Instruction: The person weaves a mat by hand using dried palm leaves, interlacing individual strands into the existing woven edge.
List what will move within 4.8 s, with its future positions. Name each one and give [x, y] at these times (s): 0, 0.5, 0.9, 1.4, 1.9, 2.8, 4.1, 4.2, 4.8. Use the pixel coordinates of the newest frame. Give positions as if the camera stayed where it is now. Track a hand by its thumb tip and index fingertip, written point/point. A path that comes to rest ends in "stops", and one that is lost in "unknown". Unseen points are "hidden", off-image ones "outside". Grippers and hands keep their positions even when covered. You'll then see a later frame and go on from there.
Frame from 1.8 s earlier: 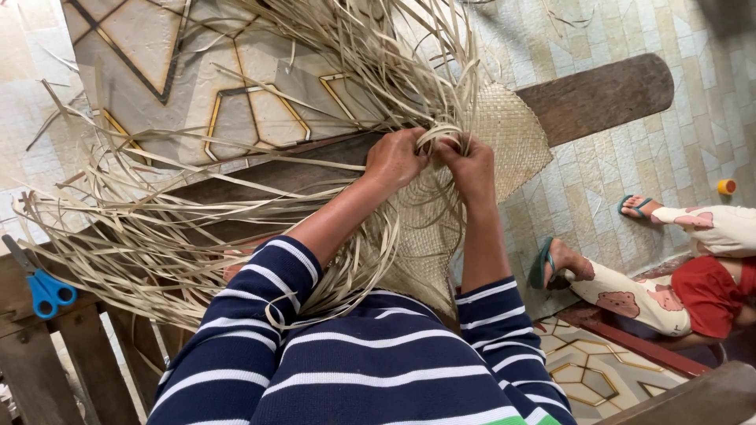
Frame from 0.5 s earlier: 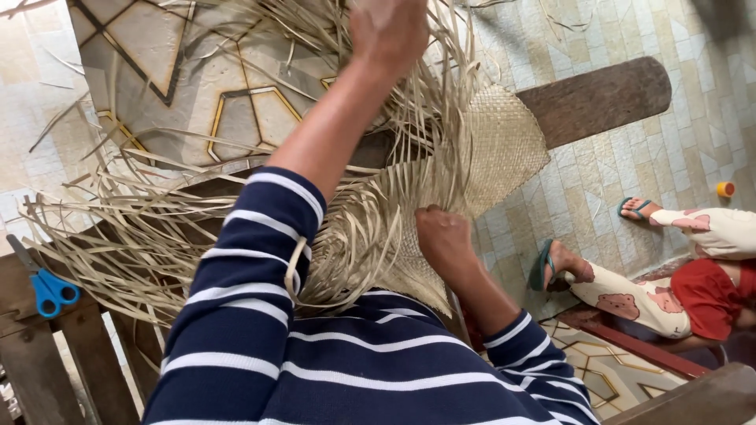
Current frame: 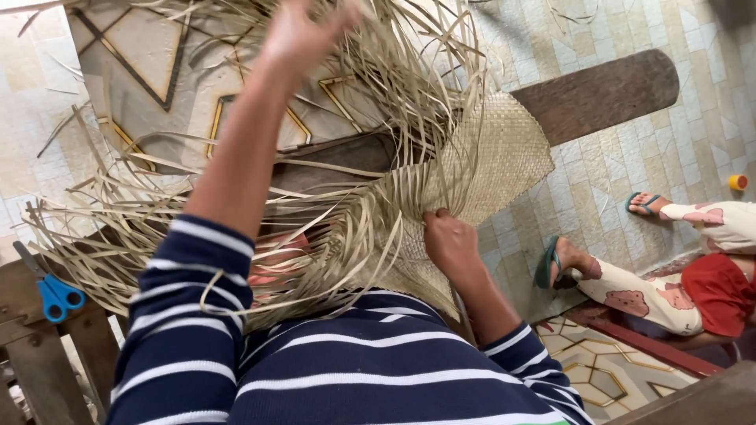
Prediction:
woven palm leaf mat with loose strands: [442, 195] [445, 194] [448, 192] [446, 192] [441, 191] [441, 190] [424, 165] [429, 159] [425, 157]
left hand: [339, 30]/[337, 36] [416, 166]/[405, 145] [425, 150]/[418, 159] [439, 151]/[423, 157] [392, 161]/[386, 163] [236, 164]/[238, 168] [385, 128]/[380, 141] [381, 124]/[378, 132] [396, 147]/[375, 99]
right hand: [431, 231]/[429, 226] [430, 228]/[424, 221] [442, 236]/[437, 221] [471, 302]/[475, 283] [430, 165]/[432, 150] [426, 170]/[426, 156] [419, 4]/outside [406, 87]/[406, 71] [388, 260]/[390, 252]

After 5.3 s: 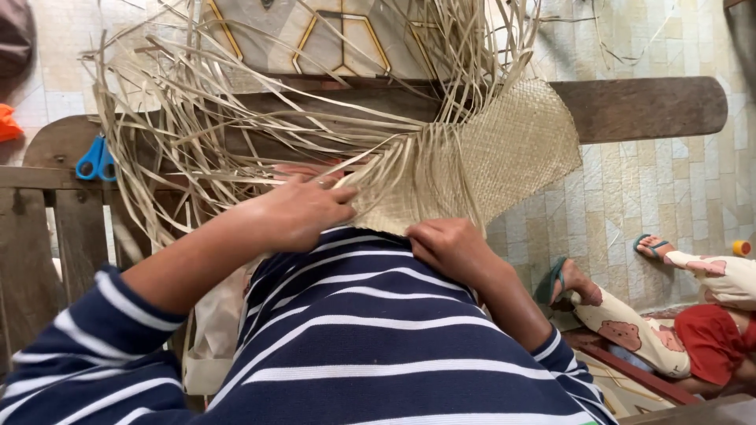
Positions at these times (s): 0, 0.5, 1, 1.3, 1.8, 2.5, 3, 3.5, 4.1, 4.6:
woven palm leaf mat with loose strands: [458, 165] [461, 161] [454, 166] [458, 171] [468, 173] [465, 171] [471, 176] [478, 183] [478, 184] [473, 188]
left hand: [314, 227]/[347, 218] [259, 257]/[283, 241] [211, 287]/[251, 248] [324, 137]/[334, 115] [437, 127]/[423, 121] [421, 141]/[415, 128] [447, 149]/[458, 146] [467, 134]/[469, 119] [469, 130]/[477, 125] [441, 144]/[447, 134]
right hand: [409, 240]/[407, 236] [419, 241]/[410, 241] [462, 156]/[460, 148] [458, 139]/[460, 128] [463, 137]/[459, 122] [459, 122]/[455, 115] [452, 126]/[457, 126] [455, 139]/[459, 133] [456, 141]/[457, 138] [454, 143]/[455, 139]

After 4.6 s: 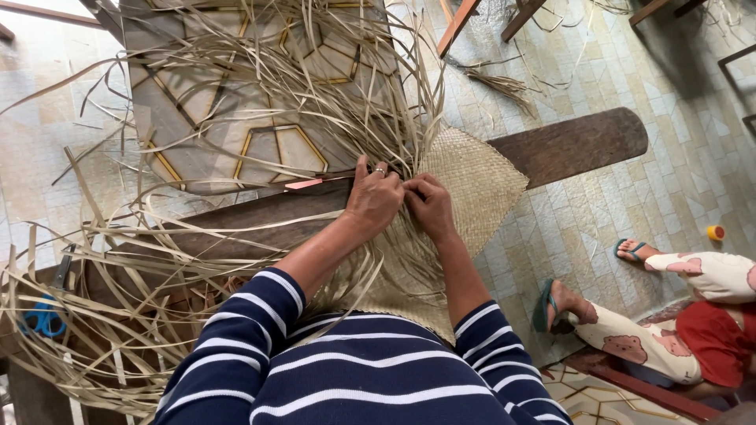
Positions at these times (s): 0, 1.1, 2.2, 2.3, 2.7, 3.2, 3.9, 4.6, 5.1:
left hand: [391, 194]/[394, 184] [387, 165]/[389, 165] [250, 84]/[248, 88] [242, 79]/[235, 79] [398, 215]/[403, 193] [416, 222]/[422, 217] [394, 195]/[394, 192] [304, 160]/[300, 158] [356, 196]/[345, 195]

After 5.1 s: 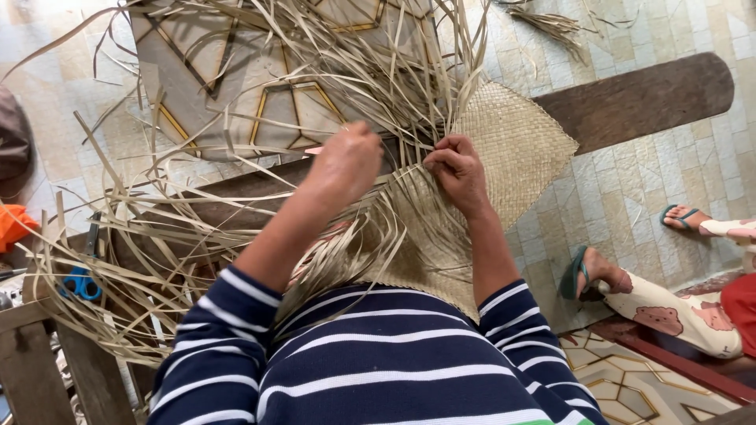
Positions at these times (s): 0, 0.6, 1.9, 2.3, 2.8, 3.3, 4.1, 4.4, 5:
woven palm leaf mat with loose strands: [454, 195] [459, 195] [458, 198] [469, 201] [479, 195] [471, 197] [460, 197] stops
left hand: [380, 159]/[367, 157] [452, 140]/[434, 139] [457, 156]/[432, 132] [551, 59]/[557, 65] outside outside [402, 162]/[392, 163] [387, 162]/[384, 160] [373, 171]/[372, 168]
right hand: [430, 160]/[428, 158] [436, 154]/[441, 148] [438, 148]/[443, 138] [433, 149]/[437, 147] [438, 148]/[443, 146] [436, 147]/[441, 148] [446, 154]/[445, 141] [445, 154]/[449, 132] [428, 151]/[463, 120]

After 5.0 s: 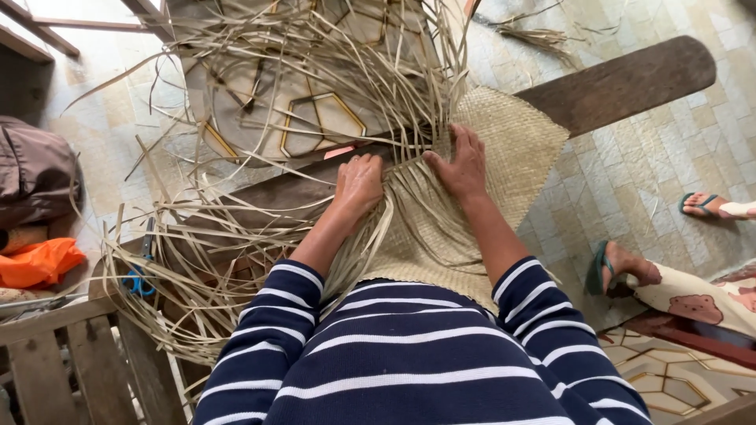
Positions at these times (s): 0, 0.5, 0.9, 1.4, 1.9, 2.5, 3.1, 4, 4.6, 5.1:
left hand: [376, 176]/[375, 174] [363, 183]/[361, 182] [392, 175]/[384, 171] [392, 174]/[386, 175] [392, 179]/[387, 176] [391, 183]/[386, 178] [395, 179]/[391, 173] [393, 178]/[394, 171] [407, 173]/[401, 163] [394, 177]/[392, 174]
right hand: [423, 152]/[453, 122] [416, 161]/[448, 122] [412, 163]/[440, 126] [454, 154]/[457, 149] [427, 168]/[428, 173] [426, 162]/[423, 173] [419, 165]/[416, 178] [412, 177]/[415, 181] [407, 179]/[420, 182] [431, 158]/[429, 165]

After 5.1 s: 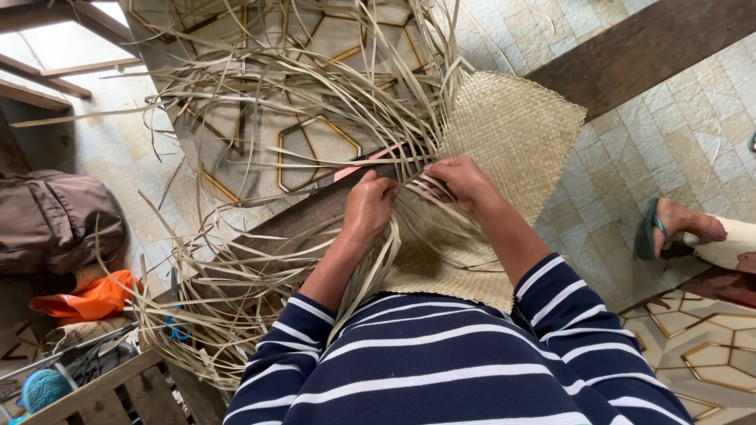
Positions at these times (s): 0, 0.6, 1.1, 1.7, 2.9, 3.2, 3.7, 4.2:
left hand: [399, 191]/[396, 186] [397, 189]/[395, 185] [399, 192]/[400, 185] [402, 186]/[395, 187] [400, 182]/[401, 177] [404, 181]/[403, 178] [394, 183]/[391, 179] [389, 170]/[392, 170]
right hand: [434, 167]/[434, 173] [421, 175]/[421, 179] [424, 173]/[442, 180] [403, 175]/[402, 177] [410, 171]/[404, 166] [405, 178]/[403, 163] [449, 339]/[440, 330] outside

